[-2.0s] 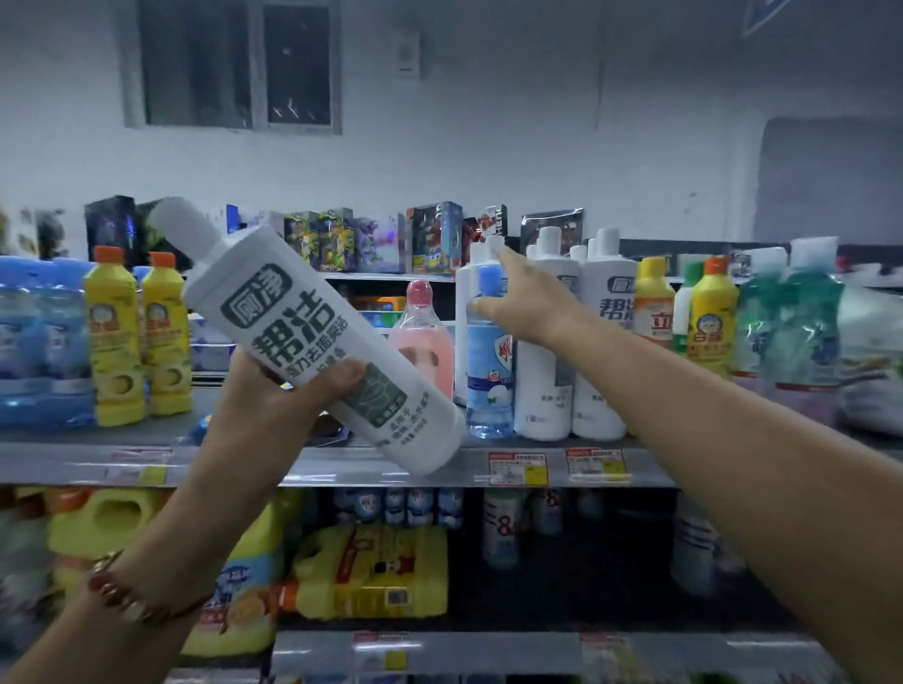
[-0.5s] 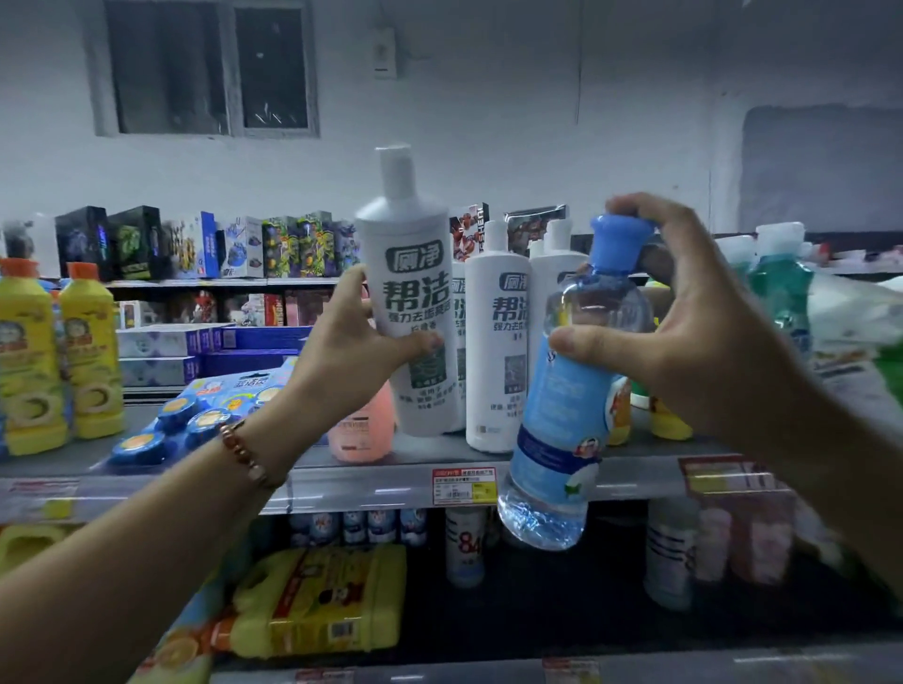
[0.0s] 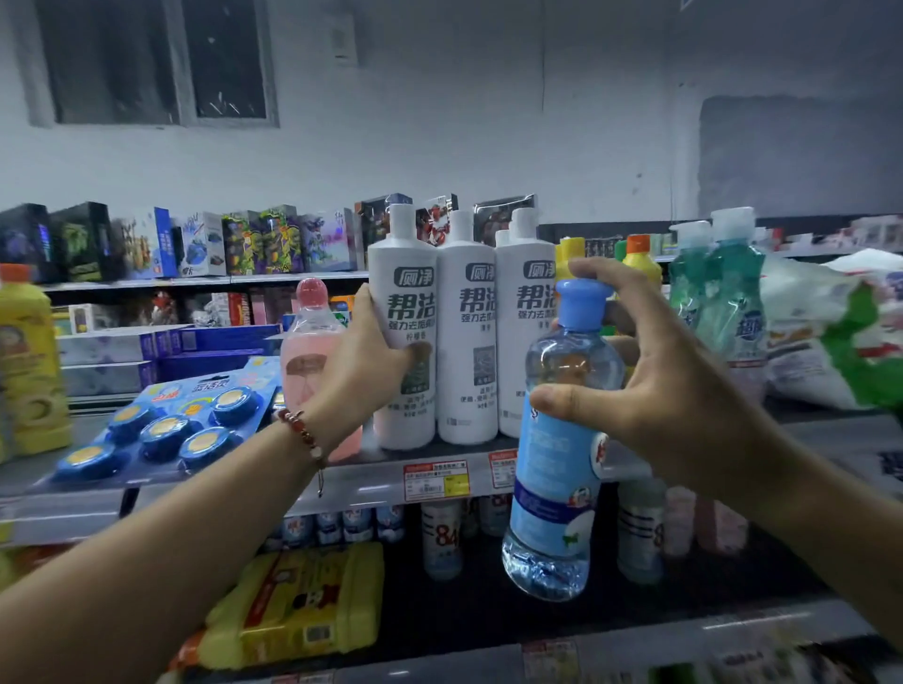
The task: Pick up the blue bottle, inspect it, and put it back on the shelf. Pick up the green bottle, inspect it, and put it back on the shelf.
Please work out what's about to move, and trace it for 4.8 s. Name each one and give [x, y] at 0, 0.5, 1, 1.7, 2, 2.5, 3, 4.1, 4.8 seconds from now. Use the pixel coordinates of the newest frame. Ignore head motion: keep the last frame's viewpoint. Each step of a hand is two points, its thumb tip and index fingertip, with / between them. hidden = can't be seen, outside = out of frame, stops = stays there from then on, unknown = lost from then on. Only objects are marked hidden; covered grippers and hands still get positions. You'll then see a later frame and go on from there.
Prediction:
clear blue dish soap bottle: [563, 444] [517, 490] outside outside outside outside outside outside outside
left hand: [427, 343]/[397, 297] [423, 384]/[390, 310] [587, 675]/[559, 622] outside outside outside outside outside outside
right hand: [538, 405]/[562, 275] [490, 452]/[519, 330] [492, 602]/[518, 488] outside outside outside unknown

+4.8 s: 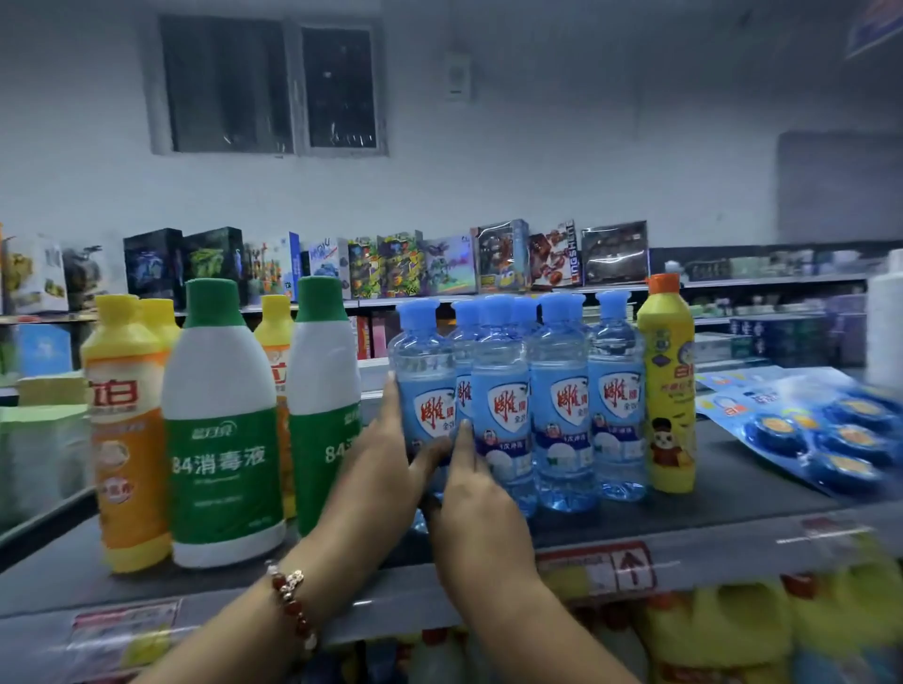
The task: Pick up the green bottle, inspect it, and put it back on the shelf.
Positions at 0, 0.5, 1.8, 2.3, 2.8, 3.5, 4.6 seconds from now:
clear blue dish soap bottle: [425, 406] [452, 412] stops
green and white disinfectant bottle: [325, 402] [325, 402] [365, 442] outside hidden outside outside
left hand: [459, 434]/[406, 366] [361, 444]/[352, 380] [309, 437]/[304, 392] unknown
right hand: [434, 487]/[474, 405] [398, 439]/[392, 359] [355, 514]/[360, 482] unknown

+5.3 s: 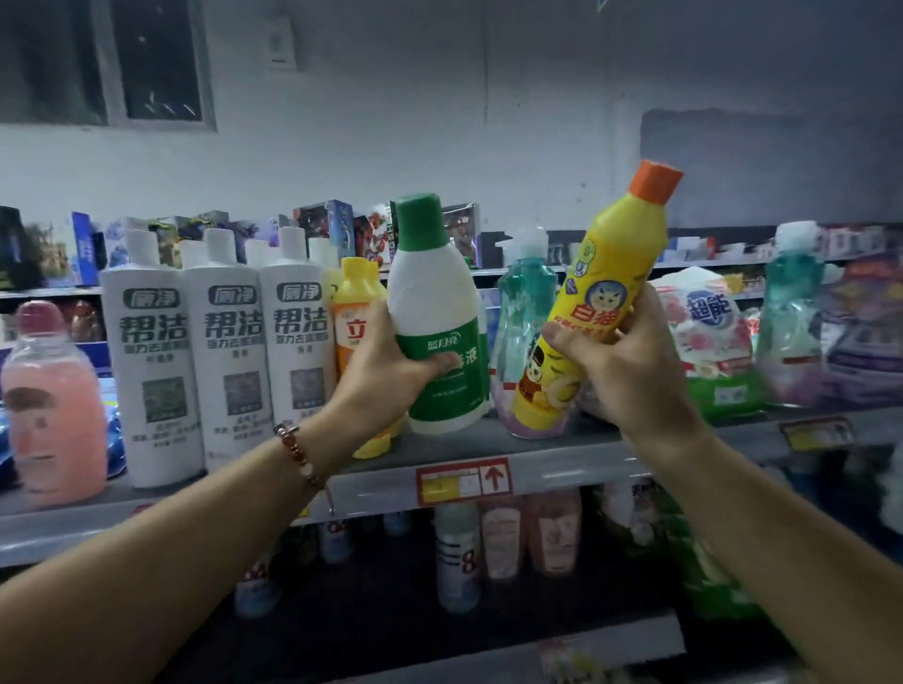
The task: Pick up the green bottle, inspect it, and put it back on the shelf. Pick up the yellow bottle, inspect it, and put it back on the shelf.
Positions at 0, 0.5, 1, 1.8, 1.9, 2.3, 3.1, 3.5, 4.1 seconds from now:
green and white disinfectant bottle: [437, 322] [458, 355] [454, 390] stops
yellow bottle with orange cap: [593, 303] [622, 427] [496, 609] outside outside outside outside outside outside
left hand: [455, 361]/[416, 299] [469, 374]/[425, 311] [514, 592]/[520, 583] outside outside outside outside outside outside
right hand: [545, 324]/[580, 288] [587, 442]/[602, 399] [473, 667]/[487, 574] outside outside outside outside outside outside

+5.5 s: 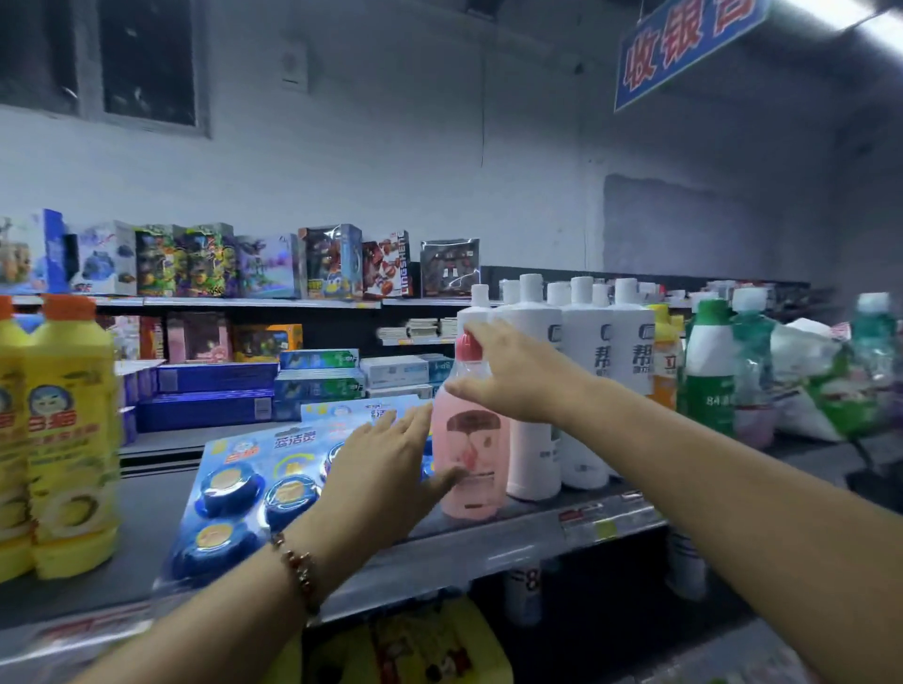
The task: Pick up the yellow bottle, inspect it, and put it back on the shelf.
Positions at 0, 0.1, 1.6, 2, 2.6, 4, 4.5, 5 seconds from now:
pink bottle: [470, 434] [474, 434] hidden outside hidden [893, 673] [791, 542] [760, 528]
left hand: [469, 464]/[444, 409] [490, 453]/[464, 407] unknown
right hand: [449, 382]/[469, 357] [446, 379]/[457, 343] unknown

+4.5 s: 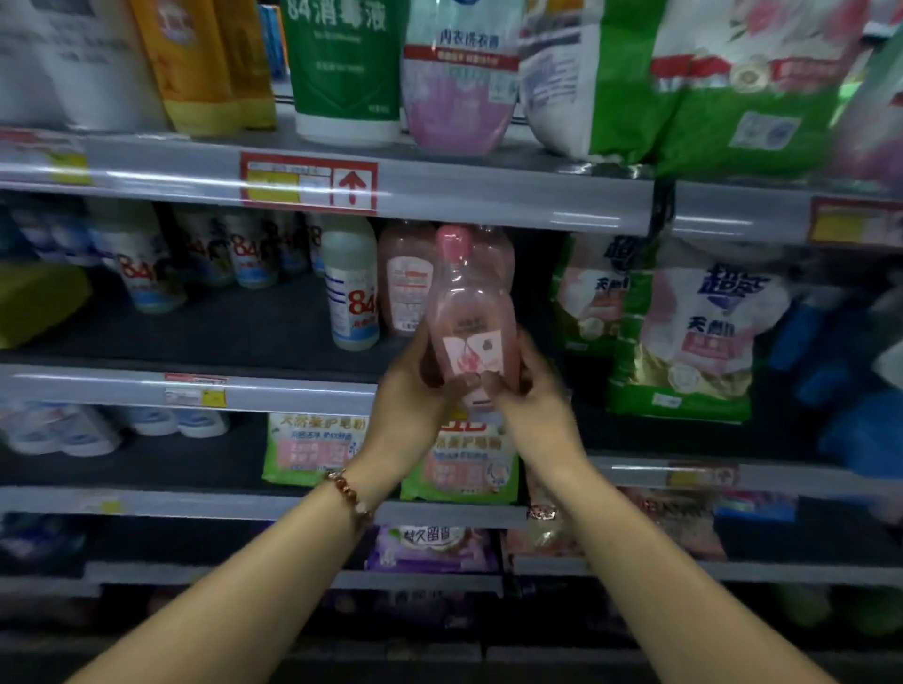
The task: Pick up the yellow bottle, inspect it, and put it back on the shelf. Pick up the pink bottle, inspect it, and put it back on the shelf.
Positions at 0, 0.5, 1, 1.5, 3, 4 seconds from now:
pink bottle: [471, 322] [484, 304] stops
green and white floral detergent bag: [593, 78] [593, 78] [593, 78] [593, 78] [601, 44] [634, 310]
left hand: [481, 374]/[456, 322] [477, 344]/[467, 304] [476, 381]/[469, 343] [414, 252]/[367, 168] outside [565, 301]/[620, 320]
right hand: [479, 369]/[487, 329] [484, 339]/[499, 315] [472, 393]/[475, 354] [486, 254]/[487, 102] outside [594, 228]/[681, 178]

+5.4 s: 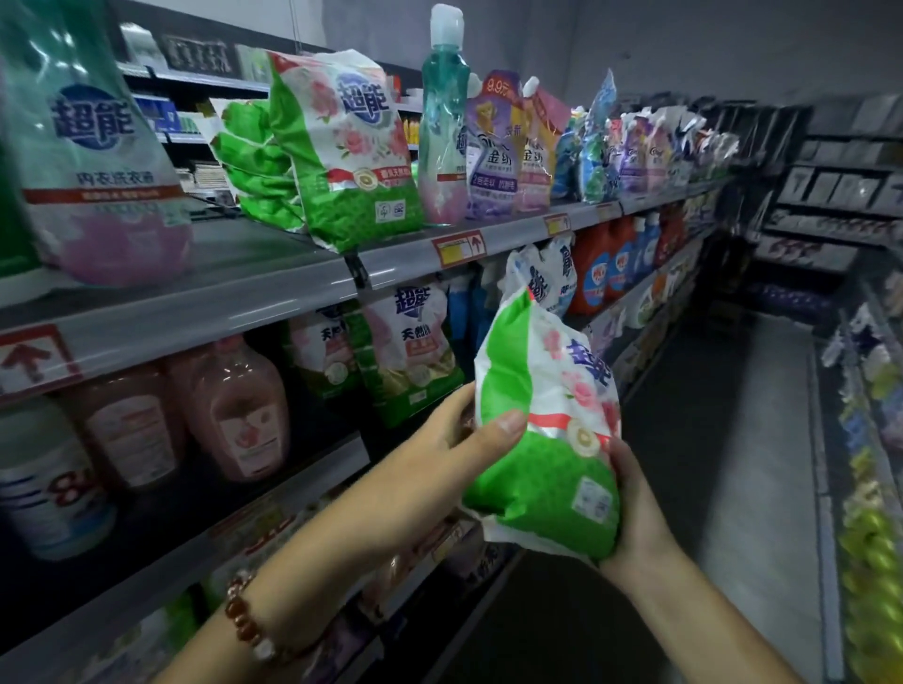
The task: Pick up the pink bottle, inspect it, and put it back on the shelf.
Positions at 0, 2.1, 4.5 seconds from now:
green and white floral detergent bag: [547, 423] [439, 105] [553, 131]
teal and pink detergent bottle: [443, 127] [558, 85] [491, 225]
left hand: [523, 402]/[514, 373] [464, 118]/[429, 97] [558, 239]/[492, 187]
right hand: [579, 427]/[522, 429] [583, 93]/[559, 87] unknown

